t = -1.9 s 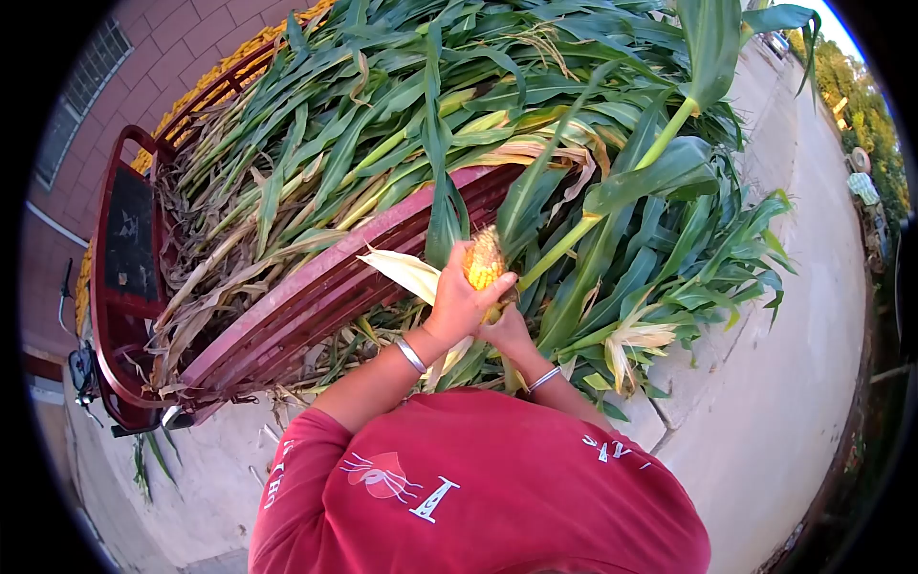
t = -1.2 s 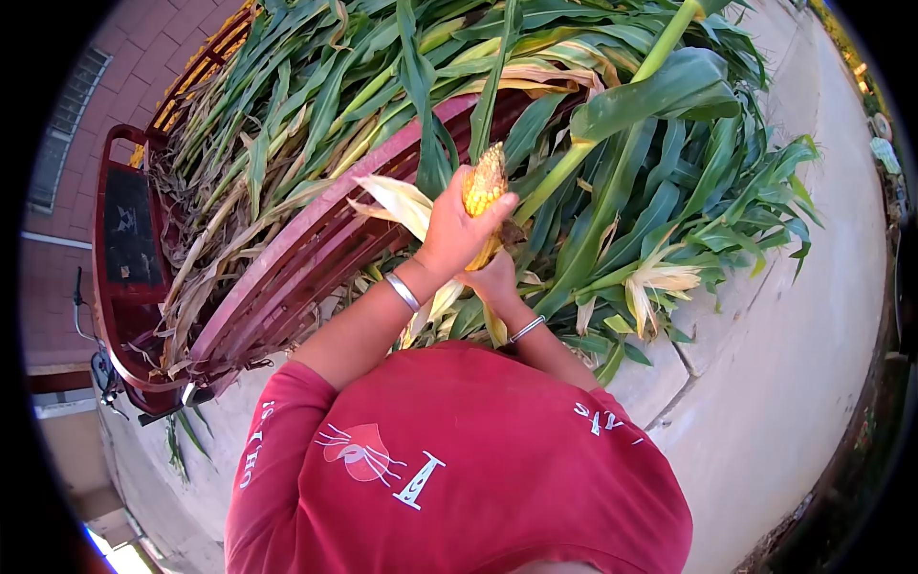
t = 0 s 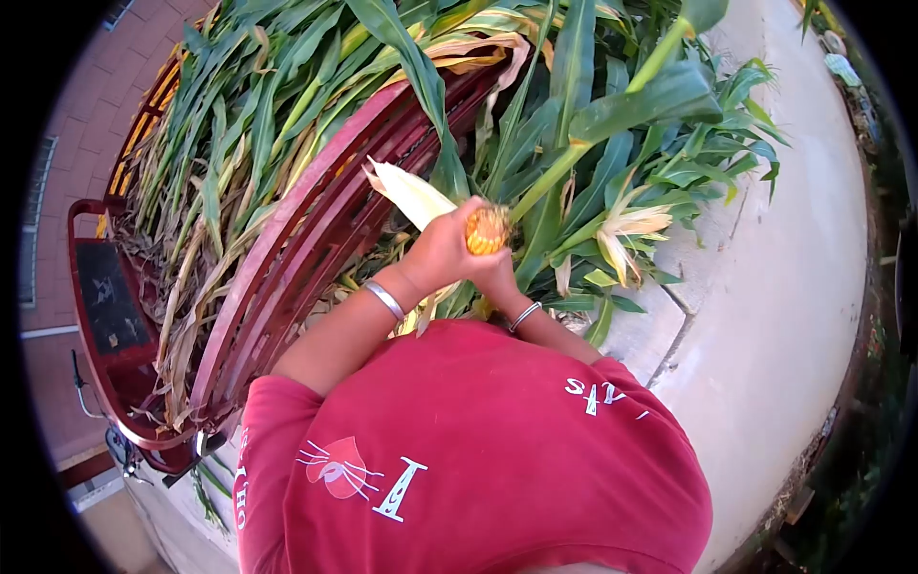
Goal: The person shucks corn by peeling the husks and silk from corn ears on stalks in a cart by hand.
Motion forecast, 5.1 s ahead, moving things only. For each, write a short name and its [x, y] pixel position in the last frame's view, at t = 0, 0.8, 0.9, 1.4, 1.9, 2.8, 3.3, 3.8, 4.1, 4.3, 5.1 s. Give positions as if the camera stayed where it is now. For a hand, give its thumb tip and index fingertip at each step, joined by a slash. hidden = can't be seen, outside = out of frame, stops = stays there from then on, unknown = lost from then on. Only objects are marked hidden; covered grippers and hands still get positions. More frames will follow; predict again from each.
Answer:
yellow corn ear: [486, 232] [542, 224] [541, 224] [520, 205] [481, 176] [559, 178] [489, 203] [502, 187] [504, 167] [528, 183] [504, 204]
leafy corn stalk: [574, 155] [595, 152] stops
bunch of pale corn husks: [416, 198] [483, 167] [487, 164] [450, 115] [384, 46] [401, 110] [388, 48] [374, 23] [329, 44] [435, 71] [375, 55]
left hand: [504, 249]/[490, 214] [547, 234]/[571, 221] [547, 240]/[570, 230] [512, 153]/[475, 87] [412, 48]/[434, 80] [453, 142]/[446, 116] [430, 65]/[448, 94] [407, 29]/[428, 84] [373, 35]/[398, 63] [467, 130]/[457, 67] [426, 72]/[434, 85]
right hand: [457, 258]/[467, 232] [565, 206]/[547, 206] [560, 202]/[537, 199] [524, 208]/[497, 185] [473, 230]/[483, 182] [594, 207]/[521, 189] [511, 242]/[494, 195] [502, 231]/[494, 181] [537, 181]/[468, 164] [555, 171]/[490, 162] [526, 209]/[495, 191]

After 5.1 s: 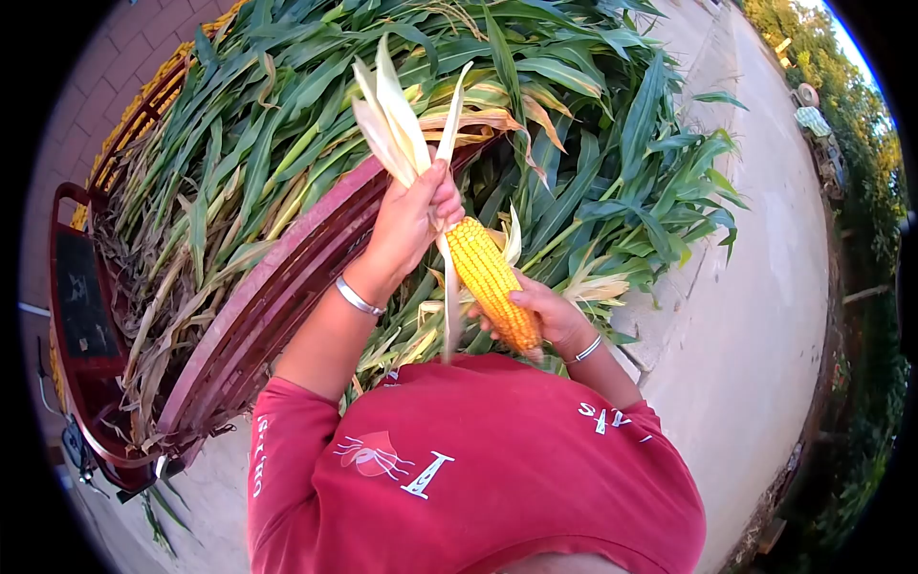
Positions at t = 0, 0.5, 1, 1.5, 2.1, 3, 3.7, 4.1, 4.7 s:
yellow corn ear: [492, 284] [489, 278] [512, 281] [494, 301] [536, 251] [484, 297] hidden hidden hidden
bunch of pale corn husks: [403, 141] [381, 131] [493, 158] [405, 148] [461, 202] hidden hidden hidden hidden
left hand: [444, 166]/[449, 178] [420, 147]/[423, 190] [480, 243]/[494, 182] [451, 178]/[464, 209] [473, 237]/[462, 237] [500, 296]/[499, 301] [260, 113]/[261, 110] [303, 187]/[294, 174] [304, 149]/[297, 140]
right hand: [512, 292]/[484, 271] [497, 296]/[475, 279] [537, 274]/[486, 282] [517, 308]/[478, 297] [539, 269]/[518, 249] [551, 325]/[547, 332] [550, 318]/[552, 320] [568, 323]/[571, 331] [386, 125]/[392, 124]

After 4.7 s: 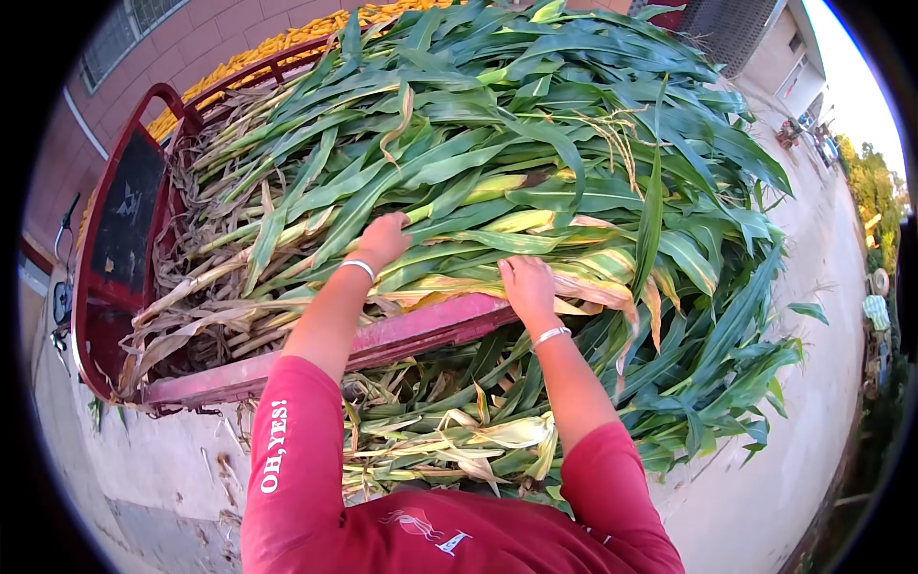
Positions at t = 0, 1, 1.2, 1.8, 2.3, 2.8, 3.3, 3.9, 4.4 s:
corn stalk with unhusked ear: [485, 189] [519, 320] [506, 396] [471, 433] [471, 433] [471, 433] [471, 433] [471, 433] hidden
corn stalk with broad green leaves: hidden hidden hidden [328, 199] [418, 169] [438, 173] [495, 247] [575, 456] [692, 573]
corn ear with dark tip: hidden hidden hidden hidden hidden hidden [646, 201] [710, 387] [720, 496]
left hand: [408, 235]/[404, 218] [389, 419]/[365, 394] [409, 477]/[394, 461] [431, 451]/[436, 440] [388, 196]/[382, 173] [393, 192]/[383, 177] [326, 307]/[306, 267] [337, 530]/[331, 520] [452, 523]/[451, 513]
right hand: [505, 269]/[511, 268] [504, 288]/[504, 275] [496, 424]/[505, 402] [518, 354]/[521, 344] [502, 256]/[508, 268] [506, 258]/[510, 268] [515, 253]/[518, 261] [710, 377]/[705, 349] [653, 507]/[720, 491]

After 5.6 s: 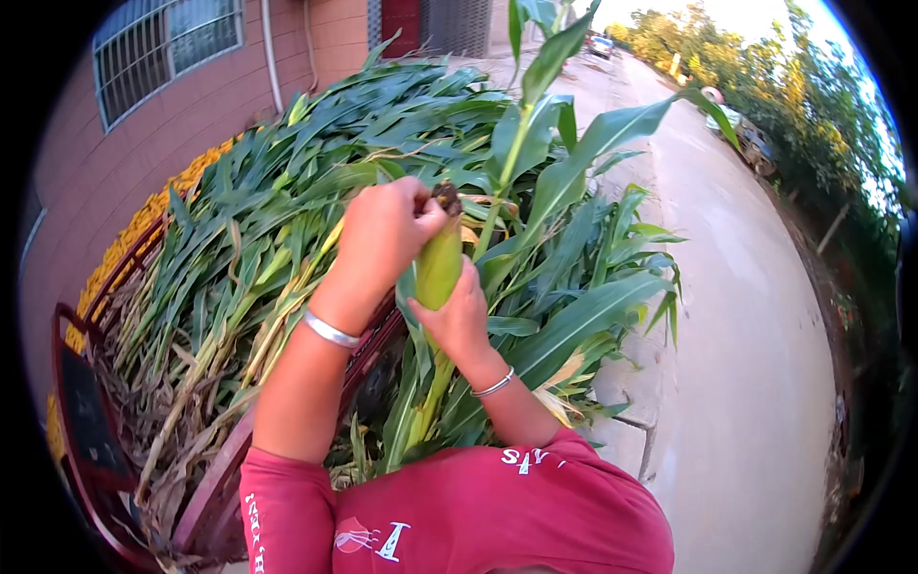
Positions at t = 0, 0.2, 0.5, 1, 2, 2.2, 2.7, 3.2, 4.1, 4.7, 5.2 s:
corn stalk with broad green leaves: [485, 241] [469, 247] [465, 243] [458, 229] [408, 244] [399, 250] [437, 264] [427, 271] [451, 256] [428, 269] [407, 269]
corn ear with dark tip: [439, 255] [434, 259] [436, 257] [443, 260] [452, 271] [458, 278] [482, 264] [464, 299] [456, 291] [443, 307] [408, 311]
left hand: [435, 210]/[424, 203] [430, 211]/[418, 210] [418, 217]/[415, 215] [453, 218]/[447, 202] [387, 232]/[399, 236] [400, 238]/[412, 242] [374, 380]/[383, 393] [389, 328]/[381, 318] [452, 340]/[444, 332] [413, 422]/[411, 429] [423, 339]/[389, 310]
right hand: [415, 301]/[462, 251] [411, 302]/[456, 253] [409, 307]/[455, 257] [404, 307]/[453, 256] [422, 308]/[464, 247] [424, 296]/[464, 245] [510, 209]/[510, 204] [459, 270]/[476, 256] [481, 271]/[467, 248] [431, 265]/[442, 253] [436, 273]/[407, 252]

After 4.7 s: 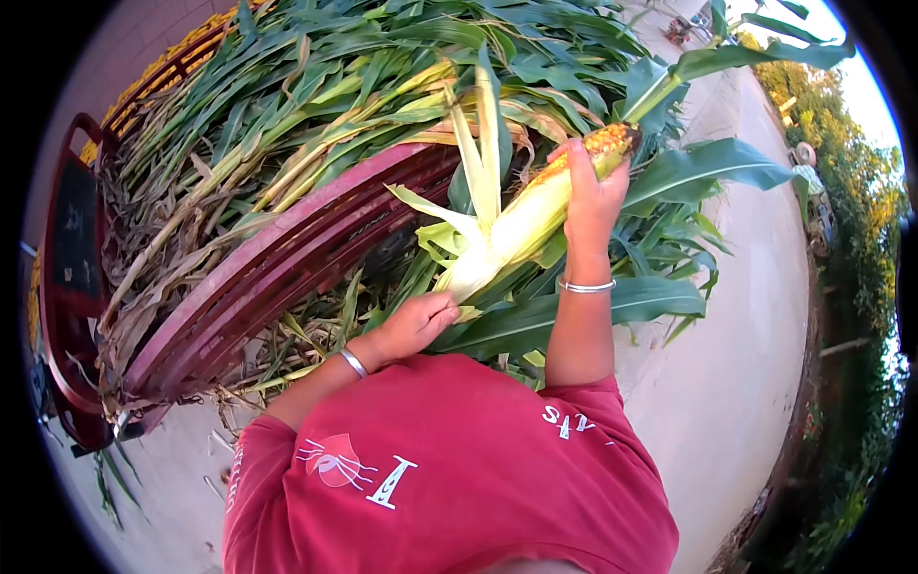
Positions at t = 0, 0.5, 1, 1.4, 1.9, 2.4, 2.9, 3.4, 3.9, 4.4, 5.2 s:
corn stalk with broad green leaves: [602, 143] [619, 126] [617, 145] [622, 149] [594, 189] [557, 191] [543, 173] [556, 170] [553, 172] [551, 162] [483, 212]
corn ear with dark tip: [559, 194] [547, 179] [540, 171] [537, 179] [511, 189] [469, 191] [469, 213] [480, 210] [473, 208] [480, 219] [398, 253]
left hand: [457, 309]/[448, 315] [551, 219]/[529, 166] [541, 203]/[525, 184] [534, 278]/[523, 260] [460, 332]/[444, 334] [429, 339]/[415, 343] [407, 325]/[401, 328] [435, 229]/[429, 201] [485, 218]/[473, 168] [486, 232]/[464, 173] [418, 264]/[386, 209]
right hand: [573, 143]/[587, 137] [605, 153]/[571, 113] [570, 147]/[554, 116] [578, 148]/[563, 120] [498, 158]/[532, 135] [451, 159]/[480, 140] [511, 187]/[480, 165] [528, 174]/[504, 162] [511, 187]/[495, 164] [525, 165]/[506, 159] [417, 234]/[406, 212]

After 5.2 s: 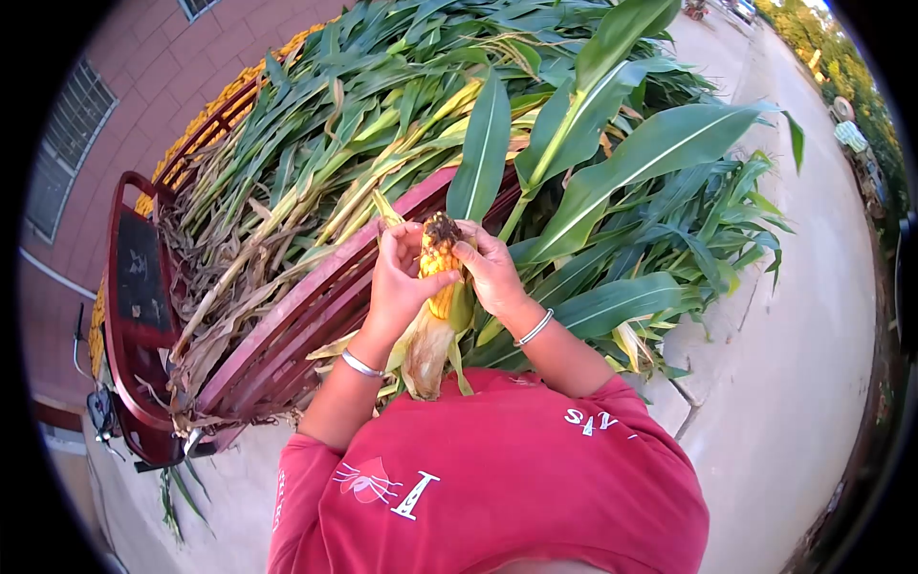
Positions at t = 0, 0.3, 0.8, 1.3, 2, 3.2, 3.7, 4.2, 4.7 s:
corn stalk with broad green leaves: [515, 220] [498, 229] [499, 234] [501, 234] [424, 254] [501, 210] [522, 177] [579, 198] [576, 239]
corn ear with dark tip: [440, 267] [416, 276] [407, 289] [410, 291] [341, 229] [427, 184] [473, 200] [539, 245] [522, 242]
left hand: [459, 275]/[424, 229] [435, 284]/[400, 237] [426, 302]/[392, 254] [426, 301]/[395, 255] [323, 183]/[334, 190] [424, 120]/[426, 133] [503, 164]/[477, 156] [577, 237]/[545, 215] [546, 212]/[533, 208]
right hand: [454, 248]/[443, 229] [434, 253]/[431, 233] [431, 279]/[433, 267] [460, 228]/[461, 224] [433, 314]/[436, 312] [452, 342]/[448, 327] [544, 351]/[509, 328] [505, 315]/[521, 260] [510, 312]/[532, 277]

